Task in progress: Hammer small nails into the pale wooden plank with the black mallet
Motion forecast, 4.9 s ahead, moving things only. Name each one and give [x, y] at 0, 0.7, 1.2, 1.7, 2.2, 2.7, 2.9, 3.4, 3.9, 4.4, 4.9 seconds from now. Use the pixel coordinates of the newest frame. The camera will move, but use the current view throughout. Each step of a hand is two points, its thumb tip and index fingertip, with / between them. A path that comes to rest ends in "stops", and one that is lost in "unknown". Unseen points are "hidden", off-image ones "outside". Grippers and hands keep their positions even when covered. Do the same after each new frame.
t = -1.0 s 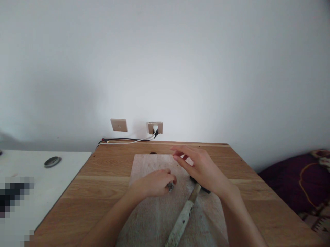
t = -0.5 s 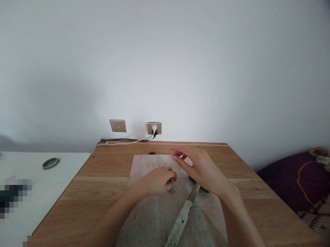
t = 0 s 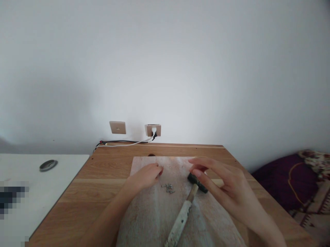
black mallet with white-wrapped wooden handle: [186, 208] [213, 211] [219, 216] [219, 204] [210, 194] [209, 194] [211, 196] [213, 199] stops
small metal nail: [161, 171] [187, 162] [189, 165] [188, 163] [188, 162] [188, 163] [189, 163] hidden hidden hidden hidden
small metal nail: hidden hidden hidden hidden hidden hidden hidden hidden hidden [184, 186] [186, 162]
left hand: [154, 177]/[159, 178] [187, 164]/[190, 164] [187, 167]/[191, 167] [188, 166]/[193, 161] [188, 167]/[193, 160] [188, 166]/[192, 160] [188, 167]/[193, 161] [188, 166]/[191, 160] [173, 200]/[174, 193] [176, 192]/[183, 192] [180, 165]/[186, 166]
right hand: [195, 175]/[188, 165] [208, 206]/[207, 192] [212, 215]/[213, 199] [212, 199]/[213, 190] [202, 188]/[205, 177] [203, 189]/[205, 179] [202, 190]/[205, 180] [205, 193]/[208, 185] [205, 195]/[207, 187] [205, 195]/[207, 188] unknown

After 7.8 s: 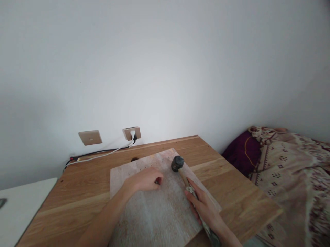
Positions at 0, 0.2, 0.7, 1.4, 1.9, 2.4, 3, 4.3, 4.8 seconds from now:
black mallet with white-wrapped wooden handle: [191, 192] [192, 194] [193, 194] [192, 194] [192, 194] [191, 192] [177, 183] stops
small metal nail: hidden [159, 181] [159, 179] [156, 161] stops
left hand: [157, 186]/[158, 188] [157, 184]/[158, 188] [157, 181]/[159, 186] [156, 164]/[159, 165] [158, 164]/[160, 164] [159, 164]/[160, 164] [160, 163]/[162, 157] stops
right hand: [186, 190]/[187, 179] [187, 191]/[188, 180] [187, 191]/[188, 180] [187, 191]/[188, 180] [187, 191]/[189, 180] [184, 190]/[185, 179] [171, 181]/[172, 169] [172, 182]/[173, 173] [172, 183]/[171, 172]

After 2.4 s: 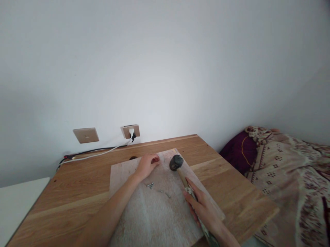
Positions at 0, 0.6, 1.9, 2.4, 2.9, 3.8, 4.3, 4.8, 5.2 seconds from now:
black mallet with white-wrapped wooden handle: [190, 192] [176, 183] [177, 185] [175, 185] [173, 186] [186, 183] [184, 183] [181, 184] [173, 184]
small metal nail: hidden hidden hidden hidden hidden [179, 190] [154, 161] stops
left hand: [158, 163]/[159, 163] [159, 163]/[161, 156] [158, 164]/[162, 156] [158, 164]/[161, 156] [158, 163]/[161, 156] [171, 198]/[175, 198] [152, 164]/[156, 163] [153, 165]/[156, 164] [153, 165]/[156, 159]
right hand: [184, 189]/[185, 178] [171, 181]/[171, 169] [172, 181]/[172, 172] [171, 183]/[171, 172] [171, 184]/[170, 170] [181, 180]/[186, 167] unknown

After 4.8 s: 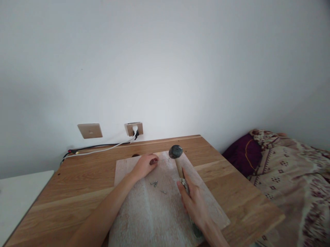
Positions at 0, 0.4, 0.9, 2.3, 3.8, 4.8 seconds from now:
black mallet with white-wrapped wooden handle: [185, 184] [176, 184] [174, 186] [188, 188] [170, 187] [178, 188]
left hand: [156, 163]/[159, 163] [155, 163]/[159, 158] [153, 164]/[159, 156] [166, 190]/[171, 193] [147, 166]/[153, 158] [142, 175]/[143, 176]
right hand: [179, 181]/[180, 169] [172, 183]/[171, 170] [169, 184]/[169, 171] [182, 183]/[185, 172] [164, 185]/[163, 171] [172, 185]/[172, 173]

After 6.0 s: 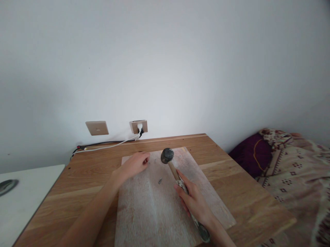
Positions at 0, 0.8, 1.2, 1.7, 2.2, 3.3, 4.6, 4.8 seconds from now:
black mallet with white-wrapped wooden handle: [181, 186] [168, 183] [169, 184] [182, 183] [180, 185] [162, 185] [190, 184] [189, 186]
small metal nail: hidden hidden hidden hidden hidden hidden [180, 192] [152, 173]
left hand: [144, 163]/[146, 165] [149, 163]/[152, 157] [146, 163]/[148, 157] [159, 182]/[164, 183] [144, 162]/[145, 163] [142, 165]/[147, 155] [177, 191]/[176, 194] [149, 172]/[156, 170]
right hand: [175, 184]/[175, 172] [163, 182]/[162, 169] [164, 183]/[164, 168] [176, 180]/[178, 168] [174, 181]/[175, 169] [156, 185]/[156, 171] [184, 180]/[185, 168] [182, 183]/[184, 171]

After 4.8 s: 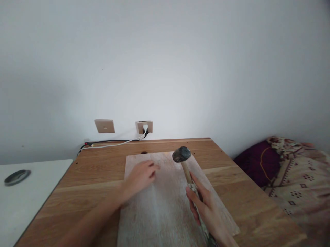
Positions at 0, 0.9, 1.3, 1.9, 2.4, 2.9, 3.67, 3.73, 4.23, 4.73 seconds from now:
black mallet with white-wrapped wooden handle: [193, 189] [159, 187] [160, 188] [187, 204] [181, 201] [227, 190] [192, 196] [186, 200] [176, 202] [176, 202]
pale wooden plank: [169, 198] [169, 198] [169, 198] [169, 198] [169, 198] [207, 188] [175, 194] [167, 196] [160, 198] [160, 198]
small metal nail: [155, 173] [139, 163] [139, 163] hidden hidden hidden hidden hidden hidden hidden
left hand: [153, 172]/[159, 171] [140, 166]/[143, 159] [140, 165]/[144, 158] [140, 161]/[142, 156] [135, 188]/[135, 177] [181, 187]/[182, 179] [148, 190]/[147, 188] [140, 192]/[139, 187] [133, 168]/[135, 164] unknown
right hand: [186, 185]/[187, 174] [152, 186]/[153, 171] [152, 188]/[153, 174] [181, 195]/[184, 194] [194, 203]/[194, 192] [250, 204]/[242, 191] [238, 224]/[224, 212] [229, 222]/[220, 209] [183, 208]/[166, 203] [182, 164]/[179, 165]

